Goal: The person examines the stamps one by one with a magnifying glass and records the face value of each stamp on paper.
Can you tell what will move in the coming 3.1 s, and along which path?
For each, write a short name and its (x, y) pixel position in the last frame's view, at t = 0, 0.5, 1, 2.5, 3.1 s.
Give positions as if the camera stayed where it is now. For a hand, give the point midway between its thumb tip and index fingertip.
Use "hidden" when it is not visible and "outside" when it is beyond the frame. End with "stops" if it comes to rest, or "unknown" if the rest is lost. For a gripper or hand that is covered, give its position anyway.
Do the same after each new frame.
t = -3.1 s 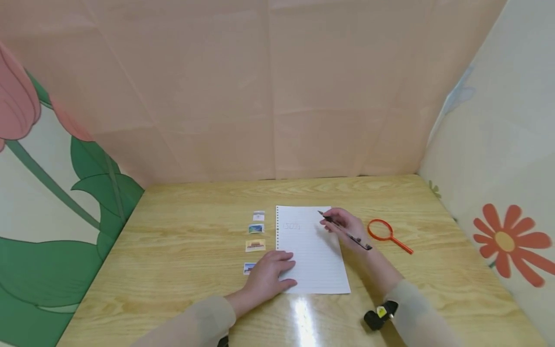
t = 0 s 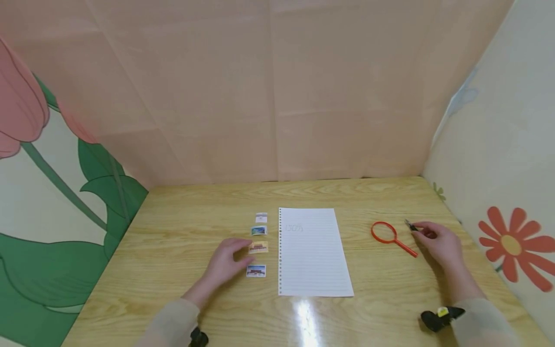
right hand: (424, 229) (429, 227) (413, 236) (409, 243) unknown

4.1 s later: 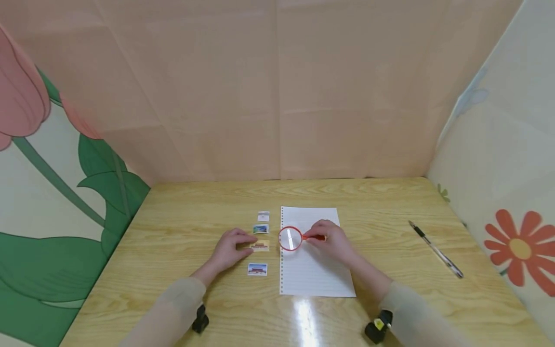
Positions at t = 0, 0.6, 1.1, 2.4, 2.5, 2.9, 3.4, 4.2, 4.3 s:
red magnifying glass: (299, 238) (275, 244) (268, 243) (272, 244) (272, 244) (272, 244) (296, 243) (358, 241) hidden
left hand: (265, 245) (264, 246) (261, 246) (263, 246) (263, 246) (263, 246) (265, 245) (278, 245) unknown
right hand: (316, 240) (291, 244) (285, 244) (288, 244) (289, 245) (289, 244) (312, 245) (376, 246) unknown

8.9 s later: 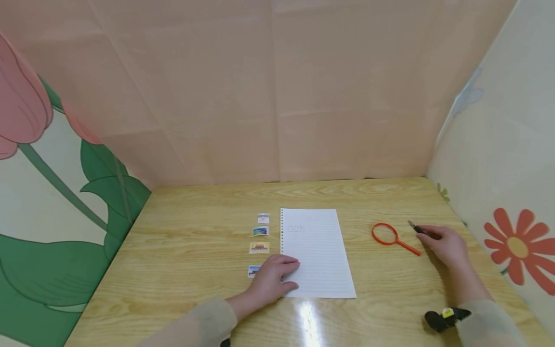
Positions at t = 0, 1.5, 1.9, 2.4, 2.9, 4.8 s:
black and clear pen: (423, 233) (389, 238) (386, 228) (359, 219) (349, 221) (344, 224)
right hand: (429, 230) (390, 219) (373, 217) (348, 217) (337, 224) (335, 231)

